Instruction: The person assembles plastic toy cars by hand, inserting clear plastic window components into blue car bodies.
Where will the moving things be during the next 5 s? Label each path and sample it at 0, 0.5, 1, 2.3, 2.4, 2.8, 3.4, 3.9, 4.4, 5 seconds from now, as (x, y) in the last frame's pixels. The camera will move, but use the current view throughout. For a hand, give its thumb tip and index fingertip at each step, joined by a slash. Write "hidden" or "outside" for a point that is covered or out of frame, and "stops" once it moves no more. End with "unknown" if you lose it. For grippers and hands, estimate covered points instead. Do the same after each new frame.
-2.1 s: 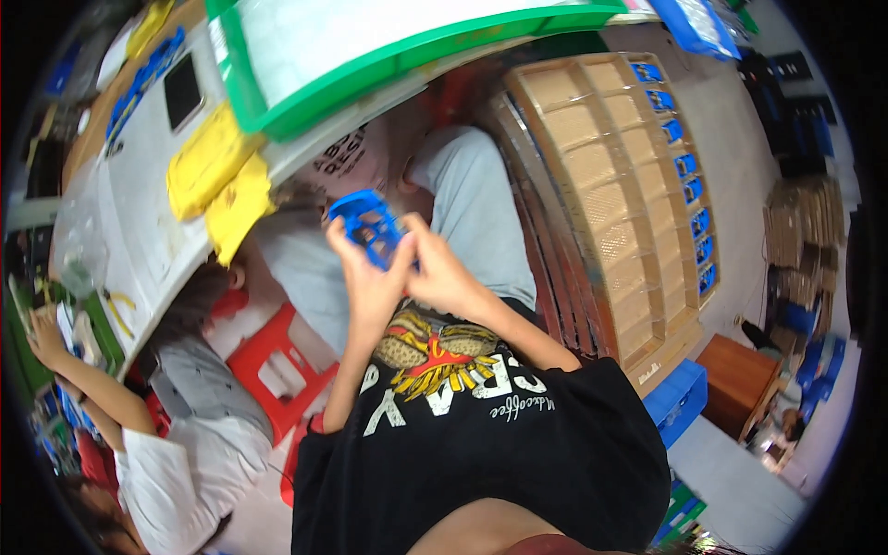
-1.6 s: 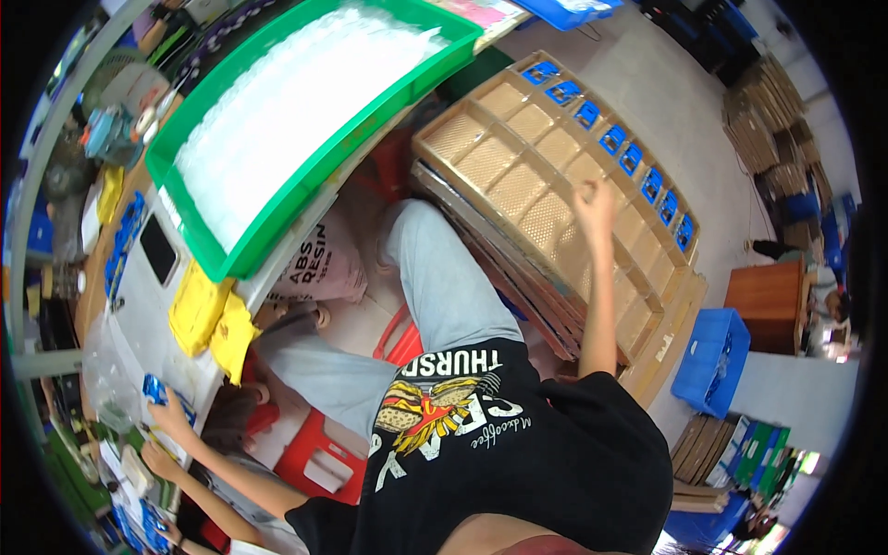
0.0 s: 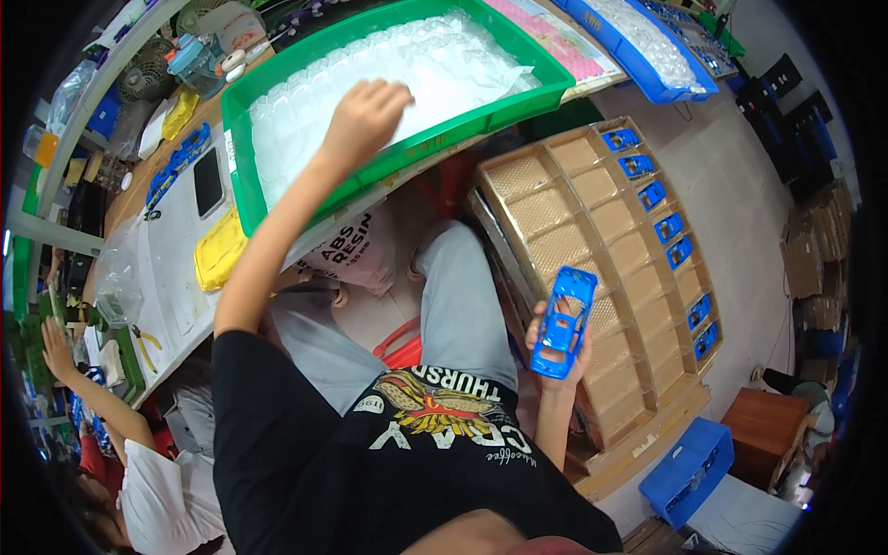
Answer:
blue toy car body: (563, 323) (449, 311) (374, 341) (366, 344) (367, 347) (371, 345) (380, 338) (380, 345) stops
clear plastic window piece: hidden (372, 279) (336, 302) (348, 305) (347, 308) (349, 307) (363, 300) (353, 308) (357, 311) (360, 317)
left hand: (397, 108)/(403, 104) (362, 326)/(364, 330) (317, 351)/(320, 340) (309, 332)/(330, 330) (311, 332)/(331, 333) (338, 347)/(333, 333) (336, 343)/(362, 353) (321, 341)/(342, 349) (345, 358)/(351, 354) (326, 351)/(338, 356)
right hand: (594, 322)/(558, 289) (524, 301)/(457, 266) (446, 332)/(393, 299) (434, 330)/(388, 294) (430, 335)/(390, 296) (433, 338)/(393, 297) (450, 330)/(399, 292) (442, 339)/(400, 296) (456, 340)/(397, 297) (456, 346)/(400, 300)

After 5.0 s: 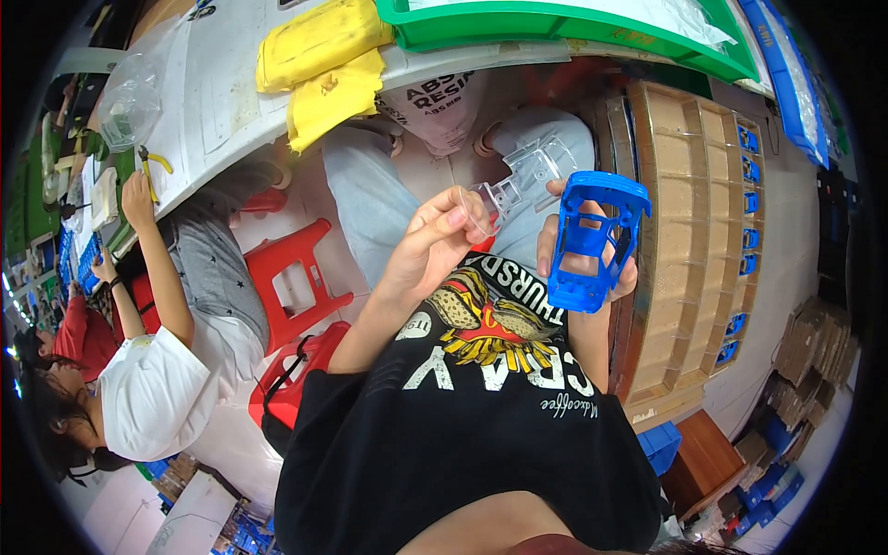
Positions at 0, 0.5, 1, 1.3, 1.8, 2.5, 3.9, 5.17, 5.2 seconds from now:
blue toy car body: (595, 240) (558, 256) (554, 213) (550, 213) (545, 210) (527, 209) (527, 208) (477, 174) (451, 164)
clear plastic window piece: (524, 180) (483, 228) (550, 279) (545, 233) (547, 218) (527, 202) (528, 204) (473, 177) (444, 167)
left hand: (459, 207)/(468, 219) (487, 188)/(511, 207) (524, 309)/(528, 310) (523, 277)/(529, 270) (546, 275)/(551, 215) (520, 196)/(511, 182) (523, 197)/(515, 185) (485, 193)/(443, 141) (465, 185)/(424, 134)
right hand: (639, 266)/(562, 179) (610, 273)/(531, 214) (597, 207)/(544, 175) (593, 209)/(546, 171) (585, 207)/(555, 167) (537, 200)/(528, 192) (541, 200)/(548, 201) (500, 228)/(523, 192) (498, 237)/(522, 189)

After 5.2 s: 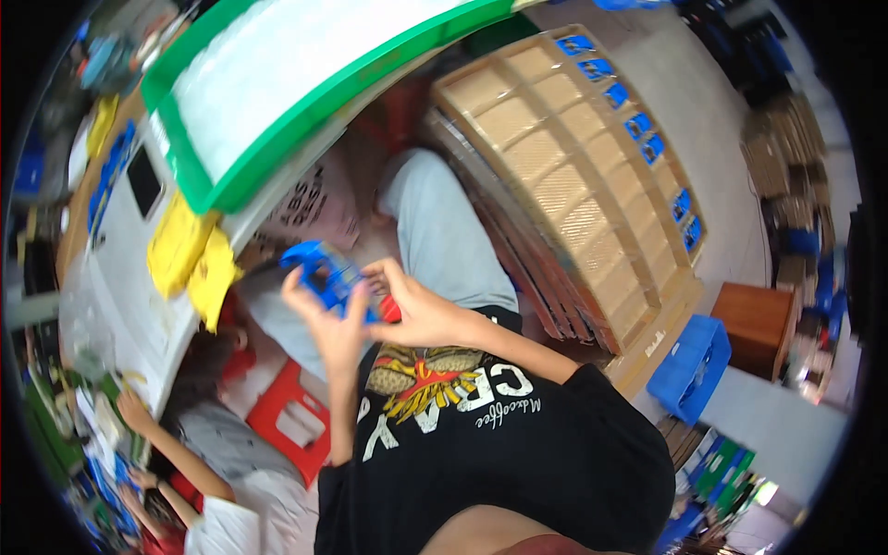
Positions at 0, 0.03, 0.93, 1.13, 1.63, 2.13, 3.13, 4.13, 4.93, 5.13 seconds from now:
blue toy car body: (330, 280) (308, 284) (125, 335) (125, 335) hidden hidden hidden hidden hidden hidden
blue toy car body: (681, 205) (681, 205) (671, 215) (664, 233) (660, 235) (674, 226) (411, 295) (383, 292) (400, 302) (393, 310)
clear plastic window piece: (333, 282) (311, 286) hidden hidden hidden hidden hidden hidden hidden hidden
clear plastic window piece: hidden hidden hidden hidden hidden (457, 18) (296, 266) (386, 312) (405, 300) (405, 305)
left hand: (352, 286)/(298, 267) (335, 289)/(282, 271) (131, 228)/(115, 222) (219, 98)/(215, 80) outside (454, 56)/(453, 56) (290, 283)/(281, 277) (394, 358)/(390, 369) (451, 359)/(417, 323) (406, 337)/(329, 300)
right hand: (374, 308)/(379, 264) (376, 317)/(377, 263) (639, 206)/(651, 205) (628, 222)/(642, 224) (645, 238)/(650, 244) (687, 246)/(674, 223) (474, 292)/(406, 245) (421, 300)/(390, 235) (417, 329)/(448, 308) (404, 316)/(458, 302)

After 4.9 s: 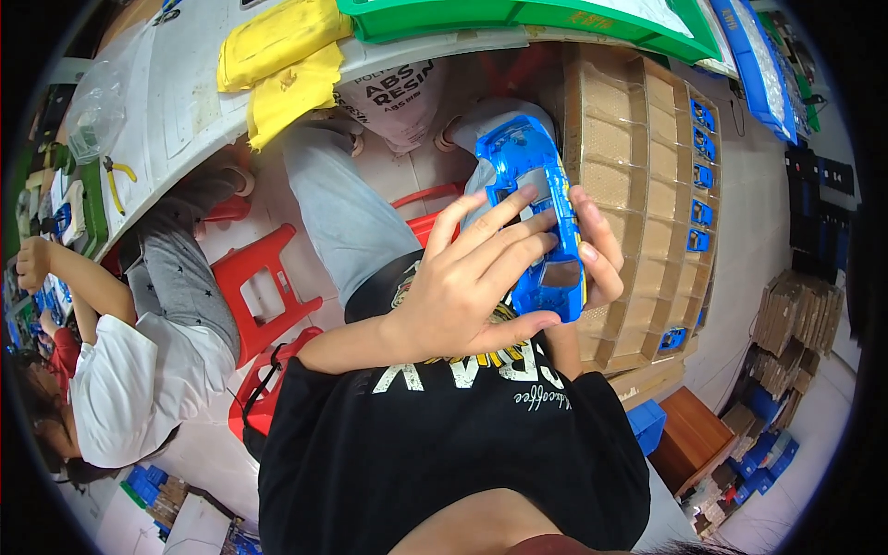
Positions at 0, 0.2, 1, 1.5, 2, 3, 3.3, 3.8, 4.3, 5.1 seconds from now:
blue toy car body: (534, 218) (534, 221) (493, 195) (499, 192) (501, 190) (382, 167) (189, 133) (157, 118) stops
clear plastic window piece: (538, 219) (541, 223) (492, 190) (498, 186) (500, 184) (388, 170) (190, 134) hidden hidden hidden
left hand: (550, 299)/(542, 247) (528, 254)/(487, 171) (475, 185)/(467, 172) (484, 179)/(469, 179) (491, 177)/(473, 180) (402, 147)/(395, 135) (186, 124)/(186, 126) outside outside outside
right hand: (527, 253)/(577, 250) (510, 235)/(583, 250) (493, 186)/(489, 184) (504, 181)/(502, 181) (509, 178)/(507, 175) (490, 217)/(512, 162) (667, 227)/(680, 224) (688, 245)/(693, 252) (687, 251)/(687, 254) (715, 264)/(709, 256)

